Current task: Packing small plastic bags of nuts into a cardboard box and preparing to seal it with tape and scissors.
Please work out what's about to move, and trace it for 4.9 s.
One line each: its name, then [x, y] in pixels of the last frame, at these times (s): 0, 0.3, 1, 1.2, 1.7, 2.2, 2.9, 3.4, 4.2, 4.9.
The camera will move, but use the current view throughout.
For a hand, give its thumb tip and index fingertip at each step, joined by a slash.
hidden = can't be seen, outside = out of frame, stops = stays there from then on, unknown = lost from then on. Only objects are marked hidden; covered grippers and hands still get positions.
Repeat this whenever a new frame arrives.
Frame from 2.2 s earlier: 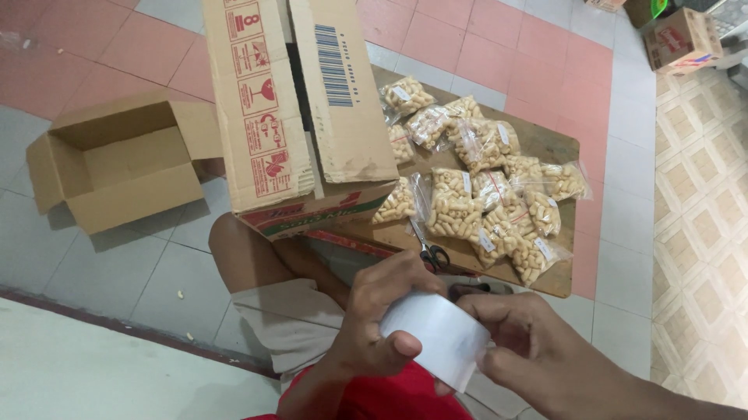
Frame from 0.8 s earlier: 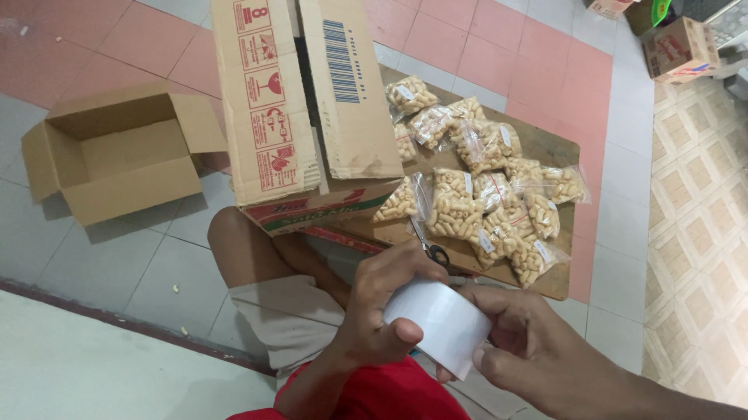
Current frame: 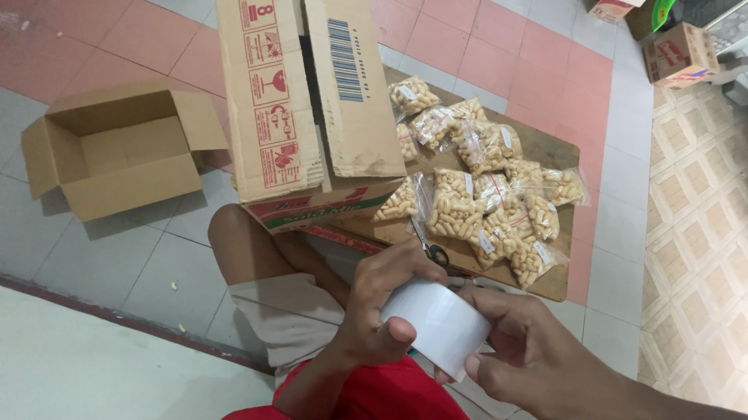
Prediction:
roll of clear packing tape: [435, 324] [436, 323] [436, 320] [433, 321] [429, 322] [429, 320] [430, 320] [428, 318] [410, 285] [409, 279]
left hand: [400, 326]/[441, 288] [405, 326]/[440, 288] [406, 326]/[439, 286] [407, 333]/[438, 288] [408, 347]/[432, 287] [410, 348]/[434, 283] [417, 356]/[433, 283] [413, 363]/[425, 279] [465, 377]/[395, 303] [457, 384]/[400, 295]
right hand: [456, 358]/[435, 347] [452, 350]/[433, 337] [452, 349]/[426, 327] [455, 350]/[420, 328] [446, 352]/[428, 337] [448, 357]/[433, 333] [451, 361]/[434, 326] [460, 352]/[433, 306] [470, 309]/[470, 298] [467, 290]/[479, 308]

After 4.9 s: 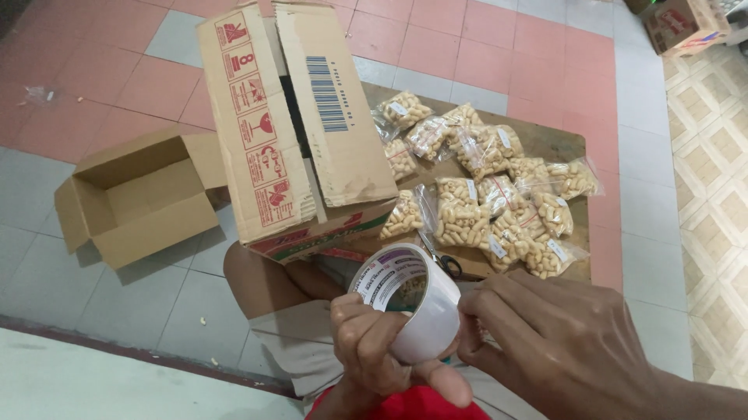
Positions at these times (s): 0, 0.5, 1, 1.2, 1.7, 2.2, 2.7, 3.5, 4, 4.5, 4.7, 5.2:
roll of clear packing tape: [407, 301] [401, 303] [408, 301] [407, 299] [415, 300] [418, 308] [416, 301] [424, 302] stops
left hand: [464, 404]/[399, 318] [450, 410]/[386, 321] [470, 406]/[403, 322] [470, 403]/[404, 318] [473, 411]/[406, 322] [458, 419]/[398, 324] [475, 394]/[406, 317] [470, 406]/[406, 316] [470, 419]/[404, 324] [484, 413]/[412, 325] [495, 408]/[417, 328] [510, 396]/[425, 323]
right hand: [464, 307]/[476, 325] [462, 334]/[460, 314] [467, 309]/[479, 318] [466, 301]/[477, 316] [463, 306]/[490, 325] [483, 332]/[486, 325] [476, 323]/[475, 307] [481, 323]/[481, 317] [470, 342]/[477, 304] [472, 313]/[485, 314] [478, 311]/[483, 310] [484, 295]/[497, 309]

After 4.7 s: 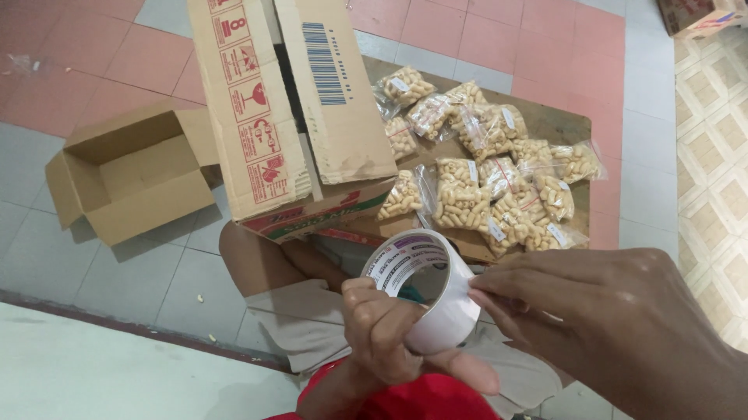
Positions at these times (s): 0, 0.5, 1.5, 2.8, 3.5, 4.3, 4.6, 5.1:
left hand: [493, 393]/[415, 311] [509, 381]/[423, 306] [495, 386]/[417, 308] [502, 374]/[429, 302] [492, 357]/[420, 296] [486, 369]/[416, 297] [485, 361]/[411, 293] [488, 355]/[412, 292]
right hand: [479, 295]/[484, 294] [485, 279]/[498, 294] [482, 307]/[483, 289] [472, 289]/[493, 285] [478, 276]/[486, 269] [492, 280]/[475, 271] [484, 308]/[482, 275] [479, 289]/[475, 271]

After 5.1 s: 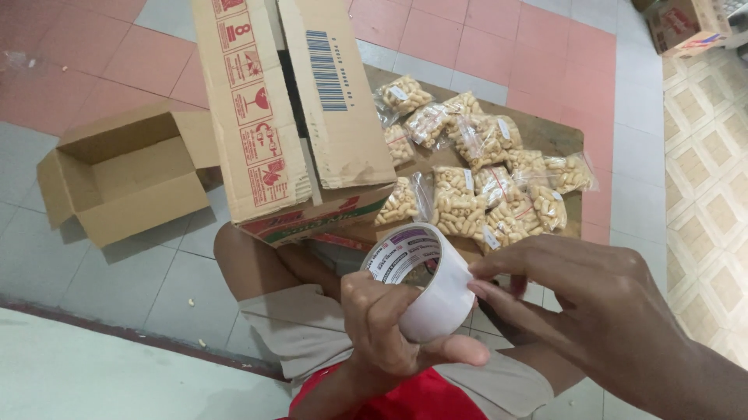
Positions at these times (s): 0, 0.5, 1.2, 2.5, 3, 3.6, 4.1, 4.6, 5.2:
roll of clear packing tape: [421, 281] [420, 280] [418, 280] [446, 296] [437, 296] [436, 300] [439, 304] [452, 325] [445, 343]
left hand: [484, 360]/[410, 297] [489, 351]/[412, 290] [490, 347]/[413, 292] [495, 387]/[426, 310] [482, 377]/[417, 294] [479, 386]/[419, 302] [479, 391]/[422, 307] [468, 416]/[433, 333] outside/[414, 352]
right hand: [476, 295]/[472, 277] [474, 298]/[471, 277] [469, 282]/[477, 274] [490, 304]/[509, 297] [499, 305]/[492, 301] [481, 304]/[500, 298] [484, 305]/[514, 311] [505, 333]/[531, 339] [524, 304]/[552, 320]

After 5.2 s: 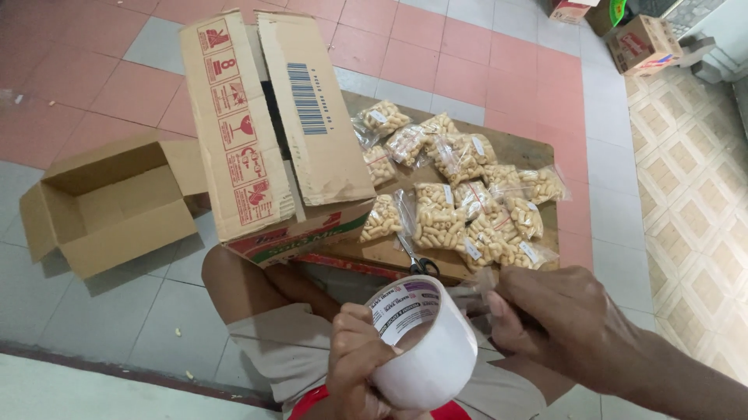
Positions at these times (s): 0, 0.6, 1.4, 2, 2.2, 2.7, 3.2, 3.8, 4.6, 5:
roll of clear packing tape: [422, 341] [417, 337] [426, 314] [415, 309] [414, 310] [417, 308] [417, 306] [407, 304] stops
left hand: [412, 419]/[394, 351] [403, 419]/[390, 345] [444, 389]/[402, 317] [448, 397]/[398, 318] [448, 395]/[396, 318] [452, 392]/[403, 317] [445, 388]/[402, 313] [438, 382]/[398, 311] [449, 374]/[400, 304] [447, 372]/[400, 304]
right hand: [494, 301]/[520, 316] [503, 307]/[519, 322] [508, 275]/[472, 291] [483, 267]/[450, 266] [464, 274]/[448, 270] [460, 272]/[442, 277] [462, 280]/[458, 265] [453, 281]/[455, 247] [455, 283]/[453, 273] [456, 275]/[441, 253]

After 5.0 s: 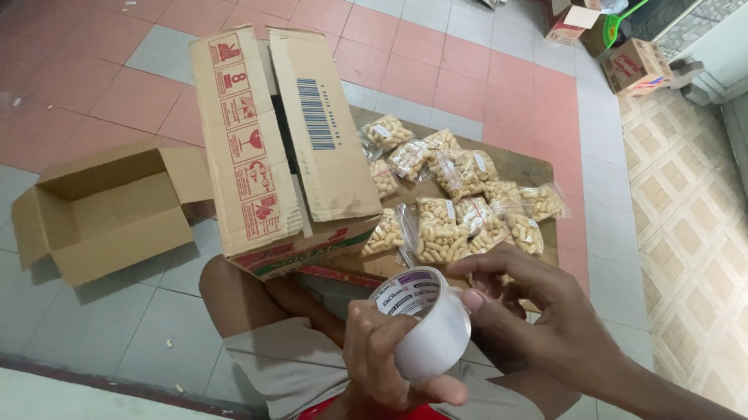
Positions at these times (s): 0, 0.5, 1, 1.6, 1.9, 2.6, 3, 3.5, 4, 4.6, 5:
roll of clear packing tape: [420, 322] [420, 325] [429, 330] [434, 331] [428, 335] [416, 328] [415, 328] [409, 325] [414, 323] [414, 328] [420, 342]
left hand: [461, 400]/[410, 328] [453, 407]/[410, 332] [471, 409]/[422, 338] outside/[413, 346] outside/[410, 345] [471, 362]/[396, 329] [453, 383]/[406, 329] [432, 397]/[398, 327] [443, 401]/[401, 330] [440, 405]/[395, 333] [375, 339]/[390, 355]
right hand: [466, 297]/[450, 274] [459, 301]/[466, 284] [469, 301]/[471, 307] [476, 290]/[476, 298] [470, 299]/[466, 294] [459, 296]/[459, 294] [462, 295]/[459, 295] [468, 285]/[464, 288] [455, 286]/[456, 289] [459, 290]/[455, 292] [471, 316]/[473, 307]

